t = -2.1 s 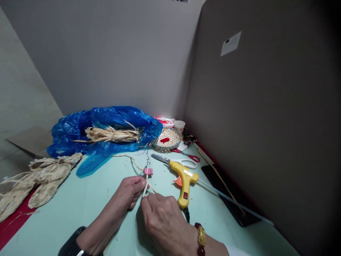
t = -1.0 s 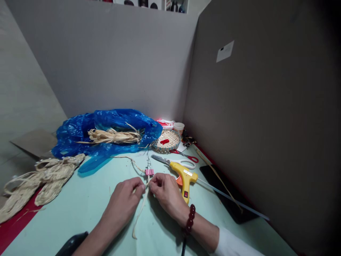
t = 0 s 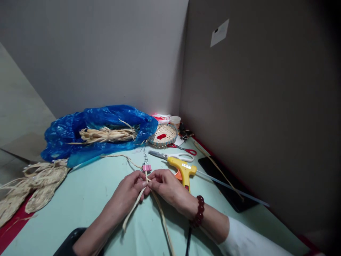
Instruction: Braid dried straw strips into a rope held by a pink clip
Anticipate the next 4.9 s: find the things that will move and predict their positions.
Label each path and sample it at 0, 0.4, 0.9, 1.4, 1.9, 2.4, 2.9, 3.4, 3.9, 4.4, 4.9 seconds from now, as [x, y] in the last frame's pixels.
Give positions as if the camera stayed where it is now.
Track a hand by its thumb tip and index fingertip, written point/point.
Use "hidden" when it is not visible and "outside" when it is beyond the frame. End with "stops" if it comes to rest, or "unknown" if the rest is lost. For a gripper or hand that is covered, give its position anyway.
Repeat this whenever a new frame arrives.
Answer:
left hand: [151, 181]/[148, 183] [152, 183]/[146, 186] [151, 179]/[145, 186] [150, 182]/[144, 189] [149, 181]/[144, 189] [146, 181]/[144, 192] [148, 205]/[157, 205] [150, 180]/[148, 187] [150, 183]/[145, 191] stops
right hand: [149, 183]/[144, 187] [153, 184]/[152, 189] [154, 184]/[153, 191] [149, 201]/[145, 199] [146, 178]/[146, 183] [149, 182]/[148, 188] [149, 185]/[144, 192] [152, 185]/[144, 192] [156, 186]/[154, 197] [148, 214]/[142, 209] [147, 182]/[146, 191]

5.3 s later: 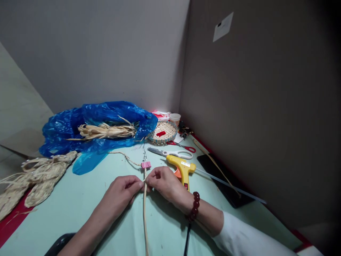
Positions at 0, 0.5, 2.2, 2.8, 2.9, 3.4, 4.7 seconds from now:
left hand: [145, 181]/[142, 192] [150, 203]/[154, 208] [147, 179]/[140, 191] [149, 183]/[144, 191] [149, 185]/[143, 188] [151, 190]/[141, 193] [142, 178]/[141, 184]
right hand: [150, 182]/[146, 188] [150, 183]/[147, 185] [144, 209]/[141, 202] [146, 181]/[143, 183] [148, 183]/[143, 190] [148, 182]/[147, 187] [146, 181]/[148, 186]

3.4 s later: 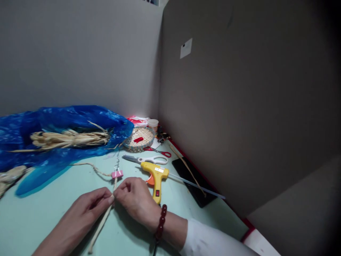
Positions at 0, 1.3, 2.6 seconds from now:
braided straw rope: [115, 190] [111, 194] [107, 200]
left hand: [120, 203]/[109, 208] [109, 191]/[109, 197] [110, 203]/[103, 210]
right hand: [118, 194]/[116, 200] [113, 193]/[115, 199] [117, 211]/[111, 224]

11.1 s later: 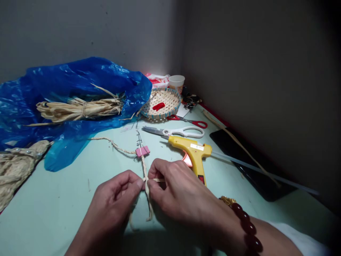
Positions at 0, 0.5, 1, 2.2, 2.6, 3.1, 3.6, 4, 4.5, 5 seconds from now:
braided straw rope: [146, 179] [143, 180] [142, 181] [139, 181] [135, 183] [138, 182] [140, 180] stops
left hand: [148, 180]/[141, 195] [147, 212]/[158, 198] [150, 188]/[147, 185] [143, 181]/[136, 202] [142, 182]/[138, 197] [144, 187]/[138, 201] [144, 213]/[155, 215] [143, 188]/[137, 208] [152, 186]/[145, 191] [145, 182]/[143, 191]
right hand: [152, 180]/[153, 186] [152, 186]/[146, 190] [148, 185]/[144, 188] [149, 223]/[142, 215] [142, 191]/[141, 188] [141, 184]/[143, 193] [144, 189]/[140, 196] [146, 189]/[140, 195] [146, 184]/[141, 192] [148, 188]/[147, 196]

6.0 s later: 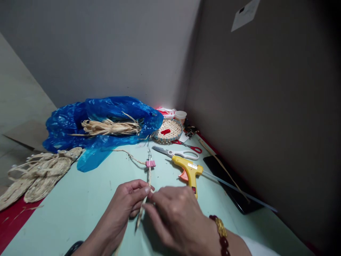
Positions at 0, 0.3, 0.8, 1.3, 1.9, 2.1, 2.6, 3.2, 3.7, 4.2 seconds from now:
right hand: [148, 208]/[152, 208] [157, 195]/[160, 204] [167, 203]/[163, 203] [153, 191]/[153, 192] [156, 188]/[153, 196] [155, 190]/[152, 196] [153, 190]/[151, 193] [158, 192]/[155, 198] [161, 194]/[163, 202] [153, 208]/[150, 213]

